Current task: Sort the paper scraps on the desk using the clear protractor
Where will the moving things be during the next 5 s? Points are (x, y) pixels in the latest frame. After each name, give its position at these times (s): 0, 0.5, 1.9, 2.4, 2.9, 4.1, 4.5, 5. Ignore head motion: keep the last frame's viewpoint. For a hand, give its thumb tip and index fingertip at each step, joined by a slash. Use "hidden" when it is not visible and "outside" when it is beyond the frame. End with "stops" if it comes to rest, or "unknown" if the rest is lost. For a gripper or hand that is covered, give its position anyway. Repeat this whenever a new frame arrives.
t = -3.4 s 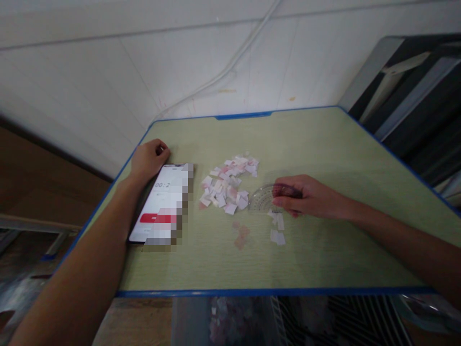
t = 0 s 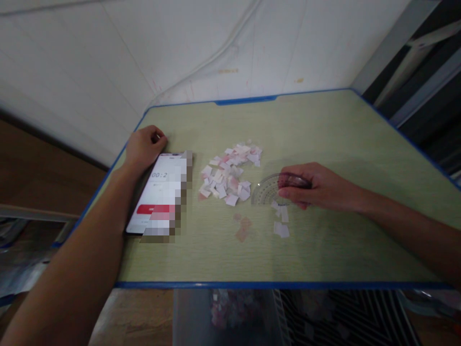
clear plastic protractor: (275, 189) (277, 188) (276, 182) (277, 183) (277, 178) (282, 184) (281, 193) (284, 188)
right hand: (275, 194)/(286, 196) (277, 194)/(291, 196) (278, 190)/(289, 191) (278, 187)/(291, 190) (278, 182)/(290, 189) (281, 189)/(294, 192) (281, 196)/(295, 197) (283, 194)/(299, 195)

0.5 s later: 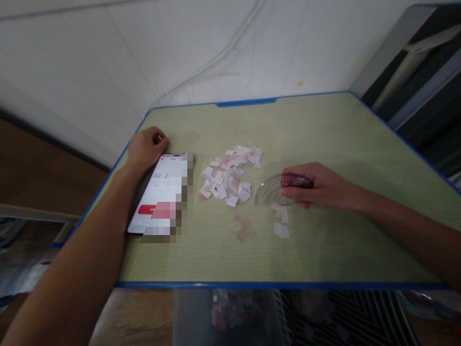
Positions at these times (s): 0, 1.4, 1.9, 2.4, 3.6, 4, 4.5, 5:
clear plastic protractor: (277, 189) (276, 184) (277, 184) (277, 179) (282, 185) (281, 194) (284, 189) (286, 181)
right hand: (277, 195)/(291, 197) (277, 191)/(289, 192) (278, 188)/(290, 191) (278, 184)/(290, 190) (280, 190)/(294, 193) (281, 197)/(295, 198) (283, 195)/(298, 196) (287, 181)/(300, 186)

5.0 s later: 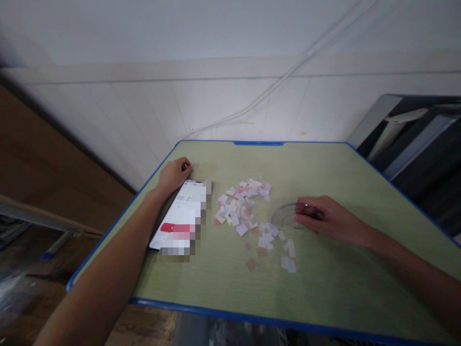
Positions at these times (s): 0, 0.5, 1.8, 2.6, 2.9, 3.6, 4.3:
clear plastic protractor: (292, 215) (299, 207) (298, 215) (305, 220) (293, 230) (293, 224) (283, 233)
white paper scrap: (274, 231) (280, 217) (279, 222) (290, 231) (289, 229) (289, 229) hidden
right hand: (293, 216)/(306, 222) (300, 210)/(314, 218) (298, 215)/(312, 226) (304, 223)/(322, 233) (293, 230)/(309, 240) (295, 227)/(310, 236) (285, 235)/(298, 242)

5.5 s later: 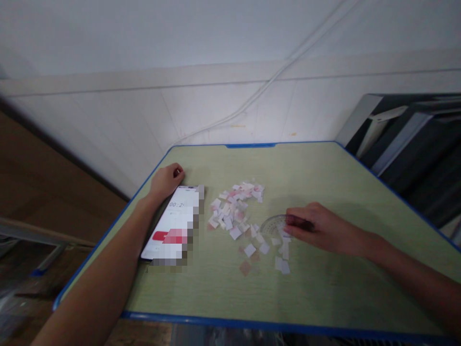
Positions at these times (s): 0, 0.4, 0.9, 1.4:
right hand: (284, 229)/(295, 236) (287, 226)/(297, 233) (289, 224)/(305, 233) (293, 228)/(309, 238)

